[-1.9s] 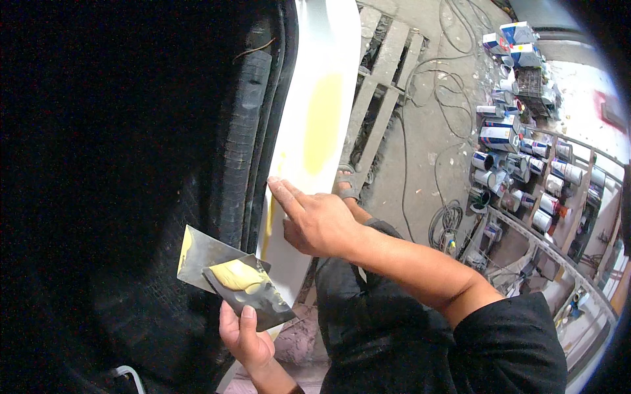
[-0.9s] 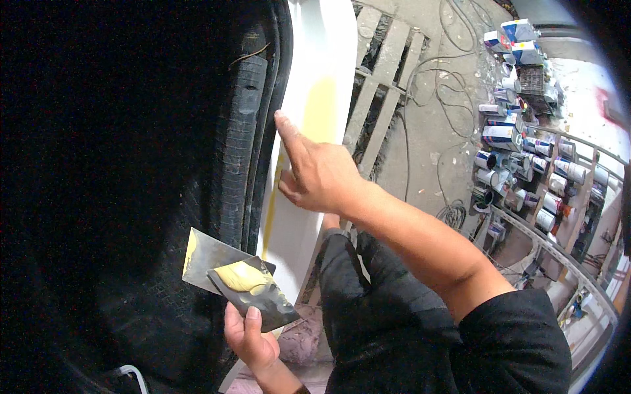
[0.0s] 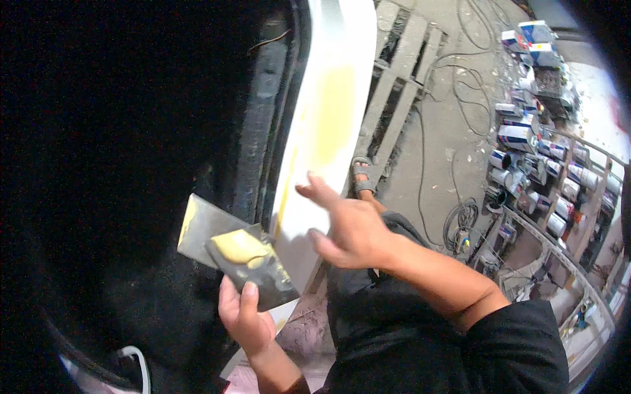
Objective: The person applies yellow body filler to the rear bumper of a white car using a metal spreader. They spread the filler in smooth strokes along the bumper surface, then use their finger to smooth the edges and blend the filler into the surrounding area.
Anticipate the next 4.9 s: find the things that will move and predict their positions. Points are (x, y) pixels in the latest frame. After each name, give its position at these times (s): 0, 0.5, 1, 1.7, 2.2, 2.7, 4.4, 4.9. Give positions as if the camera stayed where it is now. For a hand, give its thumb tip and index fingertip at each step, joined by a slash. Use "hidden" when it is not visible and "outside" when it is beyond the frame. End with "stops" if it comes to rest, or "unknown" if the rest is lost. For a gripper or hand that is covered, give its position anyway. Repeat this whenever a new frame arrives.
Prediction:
right hand: (317, 233)/(311, 171) (317, 269)/(276, 218) (332, 167)/(335, 105) (312, 179)/(303, 121) (299, 174)/(296, 111) (289, 232)/(280, 171) (313, 140)/(316, 76) (292, 197)/(291, 132)

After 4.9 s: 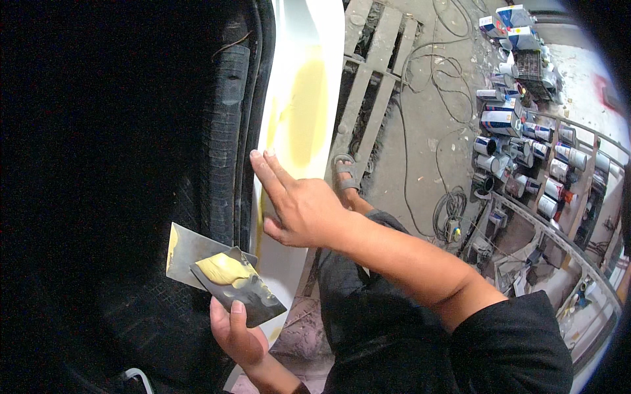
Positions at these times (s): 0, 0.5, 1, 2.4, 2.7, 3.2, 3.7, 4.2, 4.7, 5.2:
pair of metal spreaders with yellow filler: (224, 272) (219, 272) (223, 270) (220, 272) (219, 274) (219, 274) (218, 273) (233, 267) (241, 254) (244, 264)
left hand: (238, 303)/(223, 275) (232, 301)/(219, 278) (237, 301)/(227, 277) (237, 304)/(224, 281) (236, 303)/(219, 279) (234, 304)/(218, 280) (234, 305)/(223, 279) (252, 299)/(241, 273) (265, 293)/(252, 269) (268, 299)/(247, 270)
right hand: (272, 215)/(262, 149) (274, 256)/(258, 198) (323, 268)/(300, 214) (282, 232)/(267, 179) (282, 246)/(264, 196) (274, 247)/(260, 195) (306, 263)/(287, 211) (316, 273)/(277, 216) (336, 261)/(293, 194) (316, 69)/(313, 19)

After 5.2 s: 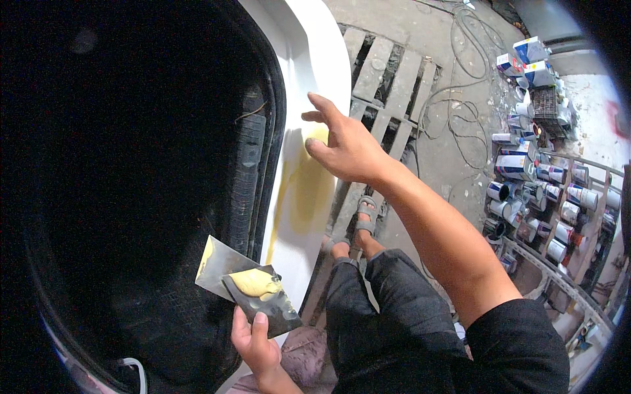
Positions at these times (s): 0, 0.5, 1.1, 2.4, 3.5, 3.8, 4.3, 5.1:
right hand: (313, 143)/(315, 94) (303, 162)/(298, 112) (295, 151)/(301, 98) (292, 233)/(287, 179) (308, 196)/(306, 146) (297, 202)/(290, 157) (301, 151)/(305, 98) (283, 240)/(285, 187)

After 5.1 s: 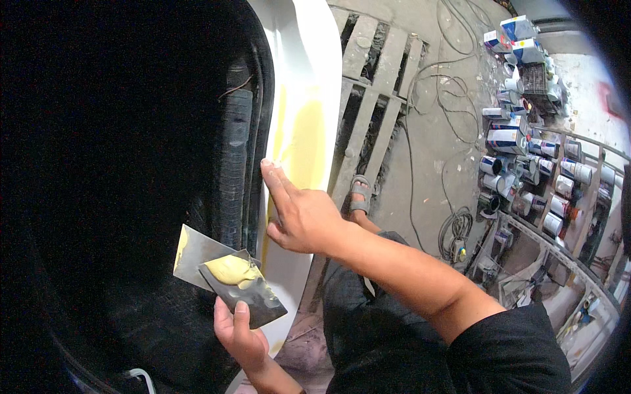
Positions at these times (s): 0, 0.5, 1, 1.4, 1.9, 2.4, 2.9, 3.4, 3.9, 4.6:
pair of metal spreaders with yellow filler: (230, 273) (229, 273) (229, 274) (223, 271) (220, 272) (221, 273) (220, 273) (217, 273) (220, 273) (247, 237)
left hand: (243, 303)/(232, 279) (243, 304)/(231, 278) (240, 303)/(230, 279) (235, 300)/(223, 276) (232, 299)/(218, 275) (231, 300)/(220, 276) (231, 299)/(218, 275) (229, 300)/(215, 274) (232, 303)/(218, 275) (265, 277)/(252, 246)
right hand: (276, 223)/(274, 162) (291, 167)/(294, 102) (276, 150)/(286, 89) (271, 220)/(273, 160) (273, 268)/(264, 215) (288, 184)/(269, 135) (281, 236)/(260, 191) (280, 112)/(287, 49) (243, 153)/(254, 88) (327, 252)/(295, 178)

